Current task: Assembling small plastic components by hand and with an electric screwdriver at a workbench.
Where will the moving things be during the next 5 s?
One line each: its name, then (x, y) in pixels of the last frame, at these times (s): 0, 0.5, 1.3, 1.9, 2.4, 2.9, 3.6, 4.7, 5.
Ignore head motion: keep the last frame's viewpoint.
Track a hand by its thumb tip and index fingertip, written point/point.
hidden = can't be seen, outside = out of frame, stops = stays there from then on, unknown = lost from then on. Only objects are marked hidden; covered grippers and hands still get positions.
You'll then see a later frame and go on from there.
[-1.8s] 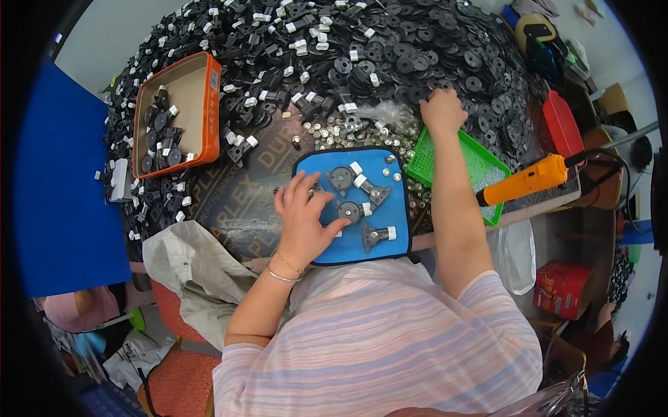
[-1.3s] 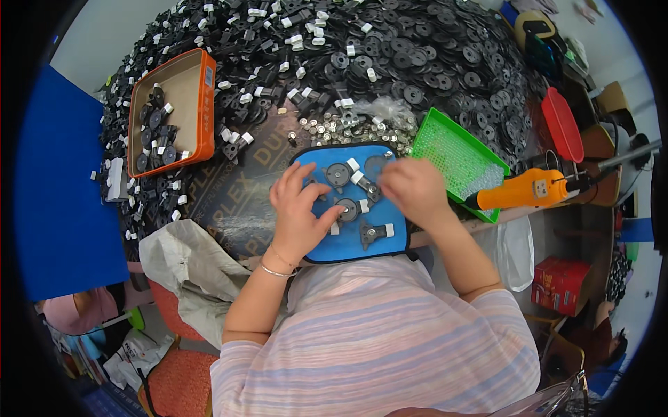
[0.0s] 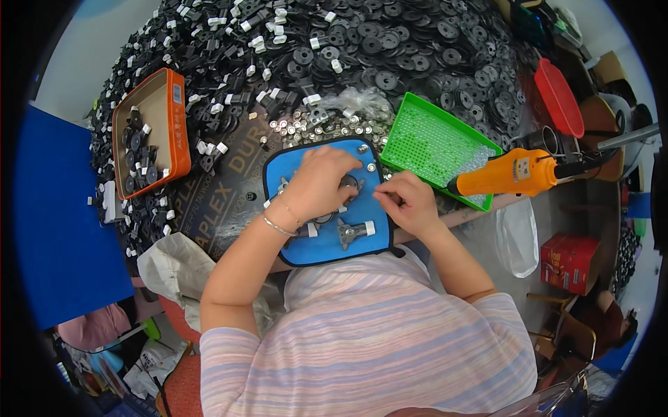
black plastic disc: hidden hidden hidden hidden (378, 197) (380, 208) (384, 200) (375, 215) (356, 227)
left hand: (353, 189)/(357, 172) (350, 205)/(355, 177) (349, 202)/(356, 176) (350, 204)/(357, 172) (341, 209)/(342, 178) (335, 216)/(335, 186) (346, 251)/(347, 222) (349, 249)/(348, 219) (349, 246)/(348, 216)
right hand: (375, 196)/(379, 189) (381, 180)/(384, 172) (384, 106)/(392, 89) (384, 81)/(400, 72) (387, 193)/(383, 185) (386, 222)/(378, 194) (391, 215)/(402, 191) (381, 234)/(377, 202) (359, 247)/(359, 214)

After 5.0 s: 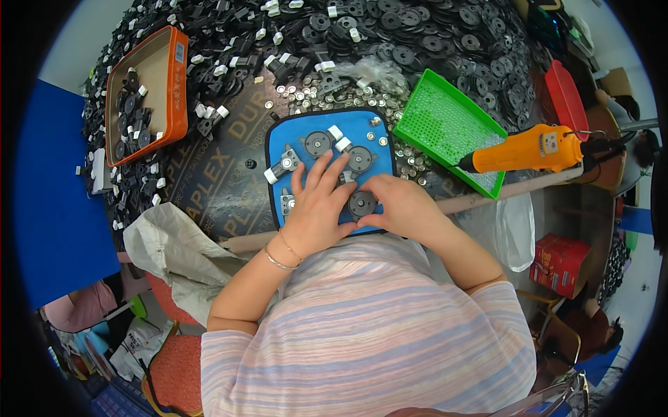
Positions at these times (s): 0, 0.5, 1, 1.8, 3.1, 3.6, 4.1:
black plastic disc: hidden hidden hidden (286, 147) (290, 163) stops
left hand: (353, 224)/(354, 191) (351, 227)/(354, 189) (337, 228)/(338, 188) (266, 186)/(256, 166) (295, 176)/(282, 151) (293, 177)/(289, 149) (300, 176)/(289, 150)
right hand: (363, 225)/(366, 190) (369, 222)/(363, 188) (391, 57)/(407, 39) (313, 154)/(298, 149) (310, 186)/(319, 174) (333, 180)/(343, 172) (334, 182)/(343, 173)

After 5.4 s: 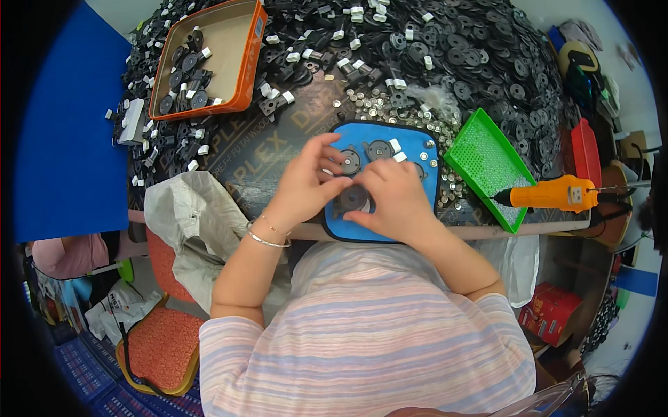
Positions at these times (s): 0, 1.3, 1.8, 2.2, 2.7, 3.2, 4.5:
orange electric screwdriver: (551, 195) (551, 195) (551, 195) (551, 195) (551, 195) (559, 187) (554, 170)
left hand: (344, 181)/(340, 141) (329, 198)/(329, 185) (329, 200)/(331, 187) (331, 203)/(331, 188) (332, 197)/(327, 176) (397, 188)/(410, 161) (409, 184)/(418, 159)
right hand: (353, 216)/(356, 183) (342, 224)/(348, 192) (344, 224)/(348, 193) (344, 224)/(347, 193) (524, 218)/(574, 251) (528, 179)/(543, 159) (526, 149)/(541, 147)

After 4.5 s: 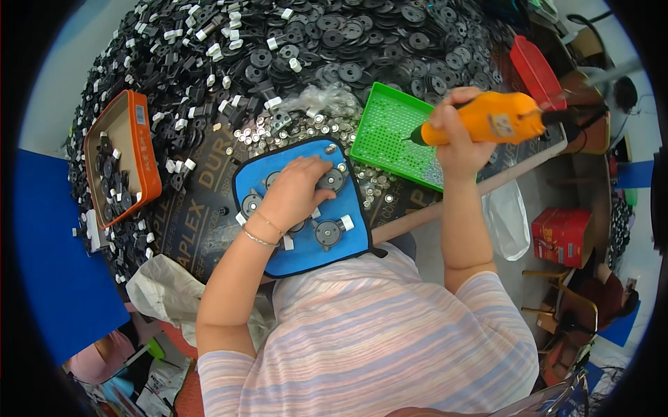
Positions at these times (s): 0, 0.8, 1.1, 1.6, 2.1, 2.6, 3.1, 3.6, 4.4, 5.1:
orange electric screwdriver: (482, 120) (397, 150) (471, 134) (460, 135) (464, 138) (419, 223) (406, 217) (424, 226) (435, 239) (403, 227)
left hand: (330, 196)/(329, 167) (334, 194)/(333, 168) (333, 193)/(331, 167) (330, 195)/(330, 168) (329, 206)/(323, 169) (335, 247)/(329, 219) unknown
right hand: (436, 110)/(454, 99) (328, 172)/(336, 156) (388, 151)/(403, 123) (409, 139)/(425, 123) (414, 140)/(432, 126) (345, 244)/(358, 226) (340, 244)/(348, 224) (361, 250)/(374, 221) (368, 255)/(381, 232) (338, 244)/(345, 230)

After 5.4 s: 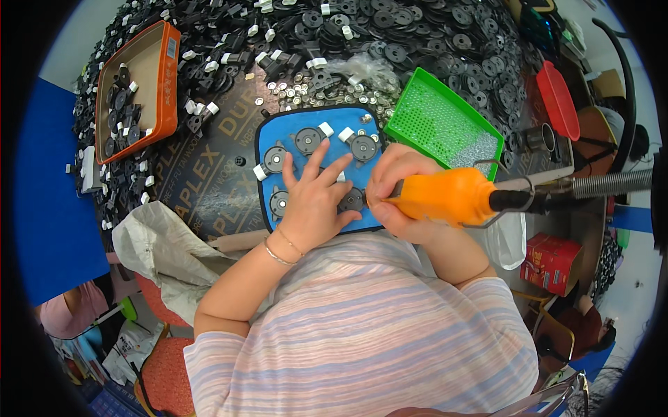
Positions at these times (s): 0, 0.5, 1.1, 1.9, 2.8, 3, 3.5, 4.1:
orange electric screwdriver: (440, 197) (526, 147) (509, 135) (483, 159) (430, 147) (515, 138) (510, 134) (504, 131)
black plastic disc: (353, 200) (359, 193) (368, 180) stops
left hand: (353, 217)/(347, 191) (361, 211)/(351, 192) (370, 200)/(357, 172) (321, 200)/(312, 166) (323, 195)/(317, 172) (324, 197)/(317, 170) (331, 201)/(323, 167) (312, 165)/(299, 131)
right hand: (366, 207)/(378, 192) (495, 145)/(503, 122) (479, 123)/(491, 114) (459, 176)/(444, 136) (367, 182)/(364, 141) (488, 140)/(486, 111) (476, 123)/(488, 115) (473, 121)/(485, 113)

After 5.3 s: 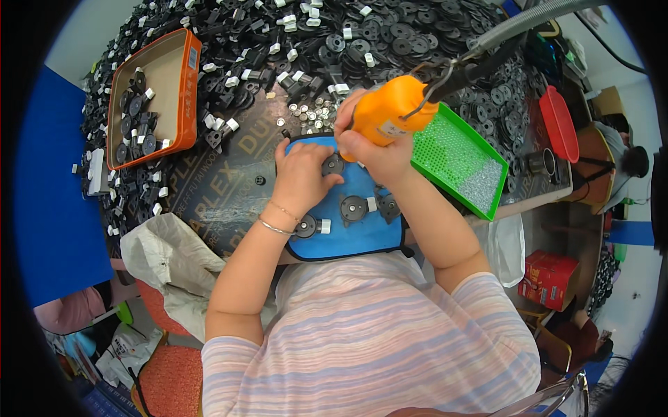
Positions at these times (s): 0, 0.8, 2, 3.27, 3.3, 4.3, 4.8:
orange electric screwdriver: (388, 113) (510, 141) (462, 162) (515, 155) (518, 157) (516, 159) (438, 209)
left hand: (339, 181)/(330, 156) (331, 182)/(323, 153) (299, 203)/(288, 166) (302, 196)/(294, 167) (303, 195)/(295, 166) (302, 199)/(284, 164) (310, 240)/(298, 209)
right hand: (337, 134)/(343, 117) (486, 129)/(494, 123) (424, 171)/(418, 142) (491, 147)/(495, 132) (493, 149)/(498, 135) (494, 150)/(501, 142) (389, 238)/(381, 201)

